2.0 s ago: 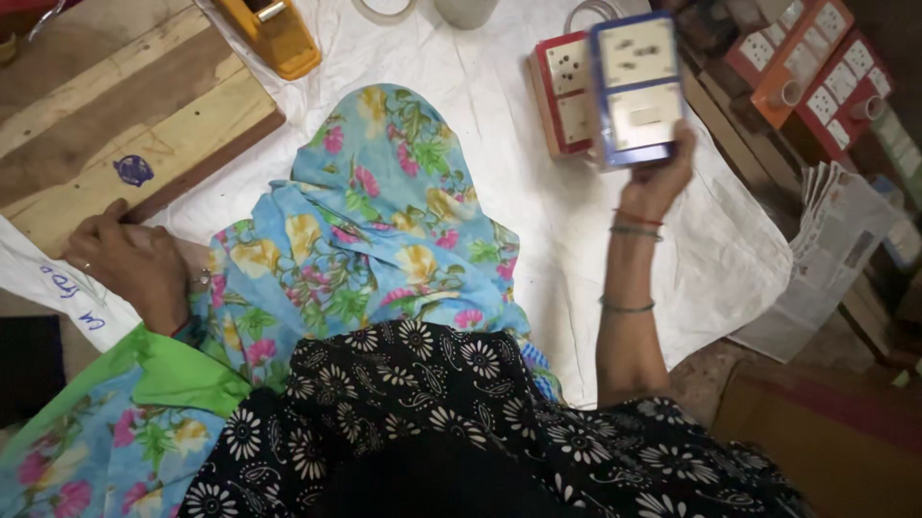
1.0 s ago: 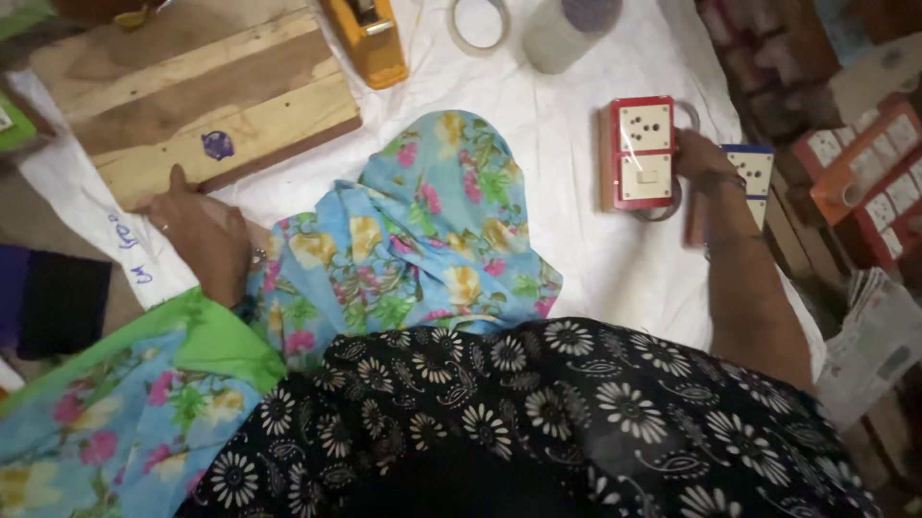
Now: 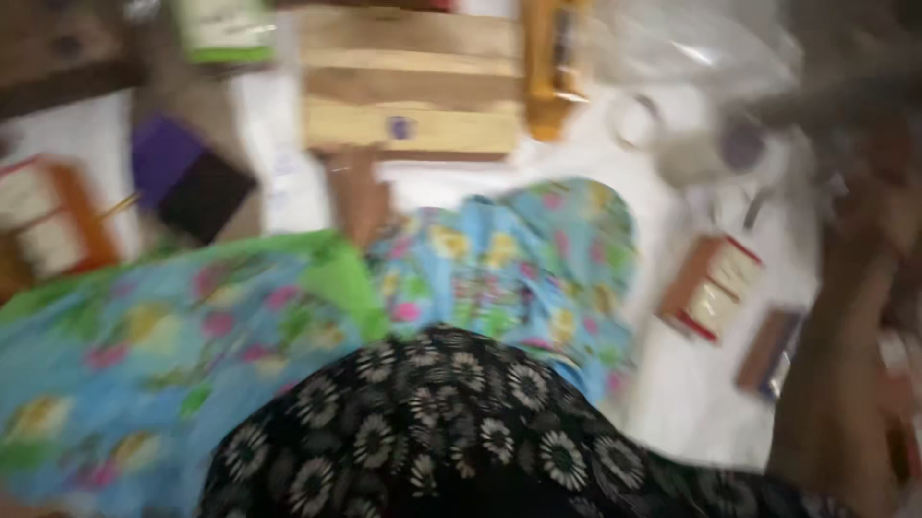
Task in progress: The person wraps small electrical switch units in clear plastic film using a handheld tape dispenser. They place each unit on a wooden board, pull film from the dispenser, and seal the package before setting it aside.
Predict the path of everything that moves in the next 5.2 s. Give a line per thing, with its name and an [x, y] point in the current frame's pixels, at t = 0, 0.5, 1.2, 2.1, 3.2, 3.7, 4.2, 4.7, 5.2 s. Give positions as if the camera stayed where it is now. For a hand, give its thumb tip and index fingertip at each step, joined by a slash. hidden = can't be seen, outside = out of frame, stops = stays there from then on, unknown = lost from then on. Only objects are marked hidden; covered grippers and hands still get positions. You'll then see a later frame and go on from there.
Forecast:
green and orange switch box in clear plastic: [226, 29] [226, 29] outside [444, 148] [458, 151] [453, 139] [453, 141] [448, 148] [448, 94]
thin empty tape ring: [780, 204] [745, 127] stops
left hand: [389, 177]/[381, 138] [380, 138]/[365, 110] [256, 3]/outside [395, 148]/[419, 136] [472, 207]/[450, 119] [455, 180]/[440, 119] [458, 183]/[444, 119] [421, 171]/[392, 125] [385, 109]/[396, 85]
right hand: [887, 187]/[881, 175] [487, 132]/[481, 127] [476, 134]/[466, 142] [521, 88]/[490, 75] [507, 111]/[516, 104] [573, 88]/[560, 92] [510, 111]/[529, 72] [536, 107]/[553, 84] [555, 56]/[576, 27]

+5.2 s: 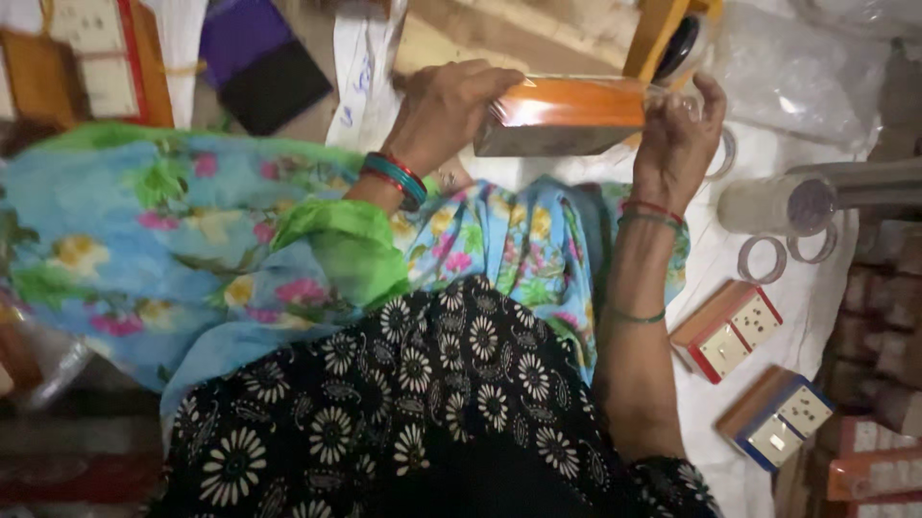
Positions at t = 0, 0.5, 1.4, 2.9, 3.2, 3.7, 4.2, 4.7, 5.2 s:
green and orange switch box in clear plastic: [562, 114] [561, 83] [571, 63] [536, 60] [545, 56] [550, 39] stops
left hand: [484, 104]/[507, 84] [535, 87]/[537, 51] [536, 34]/[543, 19] [543, 66]/[542, 56] [537, 78]/[541, 52] [543, 55]/[544, 39] stops
right hand: [665, 104]/[695, 81] [639, 68]/[653, 67] [643, 70]/[659, 64] [556, 77]/[557, 60] [573, 71]/[573, 55] [688, 70]/[689, 62] [688, 74]/[677, 81] [668, 122]/[664, 126] [663, 76]/[652, 77]

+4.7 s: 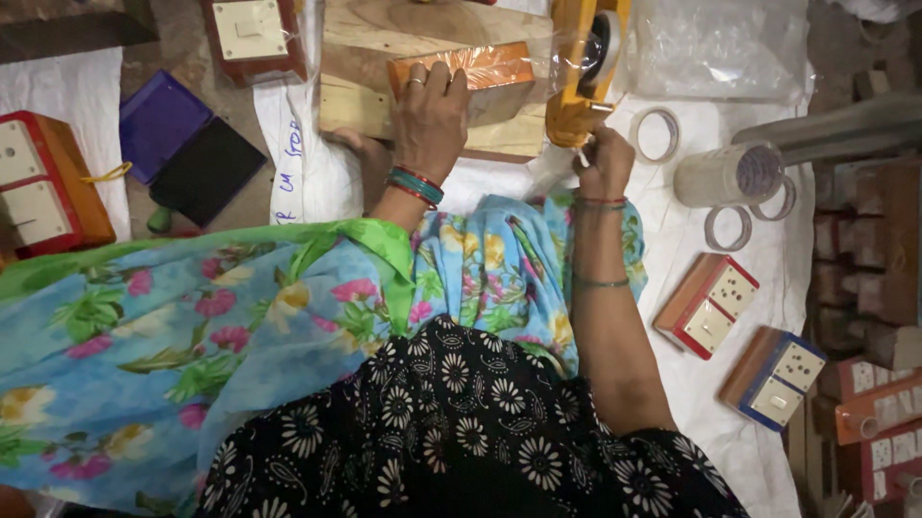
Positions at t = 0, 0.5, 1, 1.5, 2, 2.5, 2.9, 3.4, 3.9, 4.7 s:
green and orange switch box in clear plastic: [464, 79] [467, 76] [459, 76] [461, 79] [469, 86] [475, 90] [473, 100] [470, 99] [477, 91] [477, 91]
left hand: [466, 94]/[461, 82] [460, 97]/[462, 84] [459, 98]/[465, 73] [461, 102]/[452, 59] [455, 102]/[452, 72] [432, 73]/[438, 71] [437, 93]/[442, 88] [428, 132]/[437, 102] [436, 127]/[439, 102] [434, 124]/[439, 100]
right hand: [600, 129]/[597, 134] [582, 92]/[572, 95] [481, 61]/[500, 52] [484, 94]/[501, 87] [500, 105]/[524, 82] [478, 132]/[493, 65] [478, 129]/[491, 66] [483, 118]/[505, 55] [633, 104]/[650, 93] [605, 137]/[601, 145]

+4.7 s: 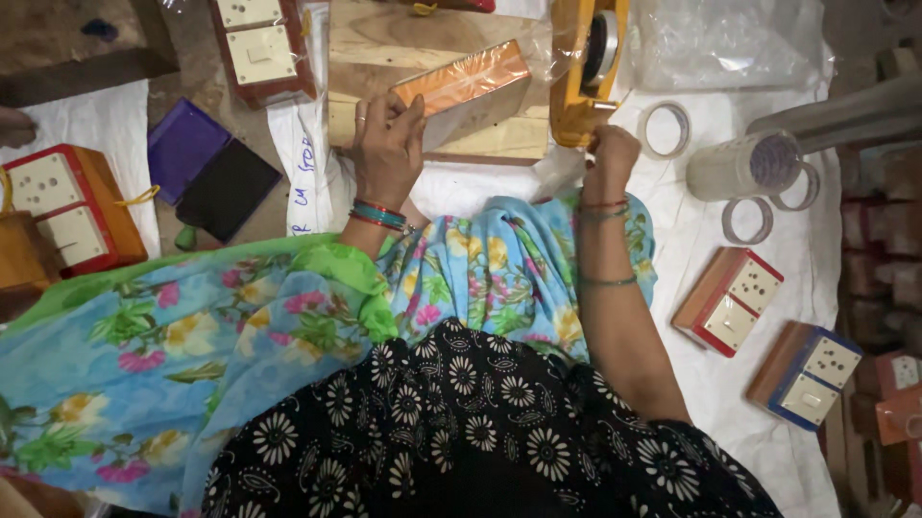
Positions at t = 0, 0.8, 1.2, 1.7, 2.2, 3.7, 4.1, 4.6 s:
green and orange switch box in clear plastic: [460, 89] [445, 86] [446, 92] [451, 91] [447, 85] [453, 117] [455, 88] [443, 74]
left hand: [421, 124]/[423, 100] [417, 119]/[405, 82] [419, 121]/[413, 88] [425, 124]/[409, 81] [441, 94]/[423, 66] [471, 113]/[458, 86] [480, 83]/[470, 59] [472, 75]/[463, 41]
right hand: [600, 128]/[596, 137] [432, 81]/[434, 76] [433, 89]/[452, 79] [447, 120]/[464, 111] [448, 138]/[459, 134] [589, 89]/[609, 90] [581, 84]/[588, 86] [590, 121]/[586, 129]

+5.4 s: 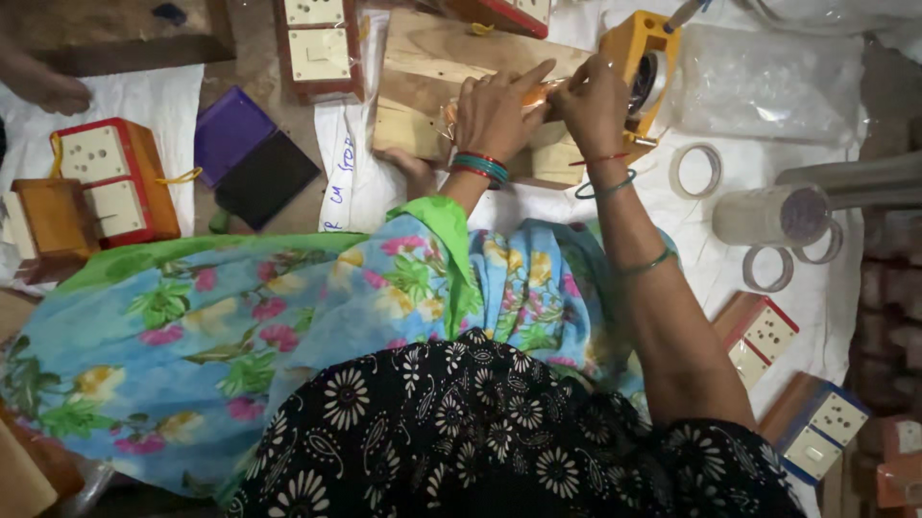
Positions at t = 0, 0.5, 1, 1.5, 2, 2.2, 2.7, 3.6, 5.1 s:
green and orange switch box in clear plastic: [511, 105] [523, 107] [530, 99] [517, 107] [531, 101] [553, 107] [543, 161] [539, 140] [534, 166]
left hand: [545, 107]/[551, 64] [549, 107]/[561, 80] [552, 112]/[558, 77] [525, 139]/[510, 82] [547, 114]/[545, 20] [545, 117]/[548, 68] [540, 153]/[542, 130] [541, 137]/[539, 121] [548, 157]/[584, 128]
right hand: [555, 87]/[576, 85] [556, 91]/[584, 90] [564, 140]/[597, 114] [542, 164]/[550, 163] [609, 134]/[621, 114] [586, 128]/[612, 66] [538, 151]/[545, 122] [573, 112]/[567, 105] [538, 164]/[552, 118]

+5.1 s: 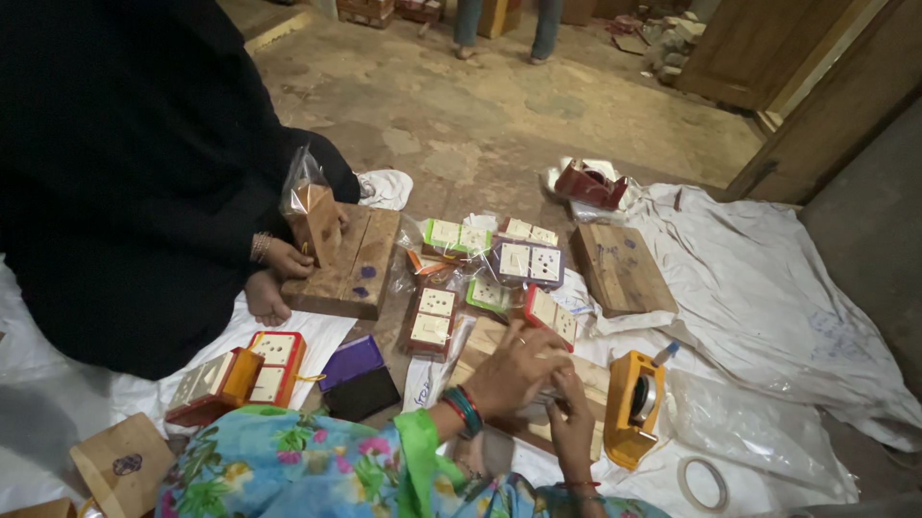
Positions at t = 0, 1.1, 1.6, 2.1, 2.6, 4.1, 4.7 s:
green and orange switch box in clear plastic: [542, 394] [536, 398] [536, 399] [539, 384] [547, 382] [542, 371] [538, 360]
left hand: [546, 378]/[566, 362] [558, 374]/[557, 373] [563, 371]/[565, 369] [557, 373]/[561, 360] [555, 411]/[566, 365] [547, 355]/[539, 350] [551, 329]/[546, 326]
right hand: [548, 403]/[558, 372] [537, 411]/[540, 383] [551, 415]/[541, 405] [550, 360]/[557, 338] [553, 373]/[552, 344] [552, 367]/[560, 353] [552, 348]/[552, 340]

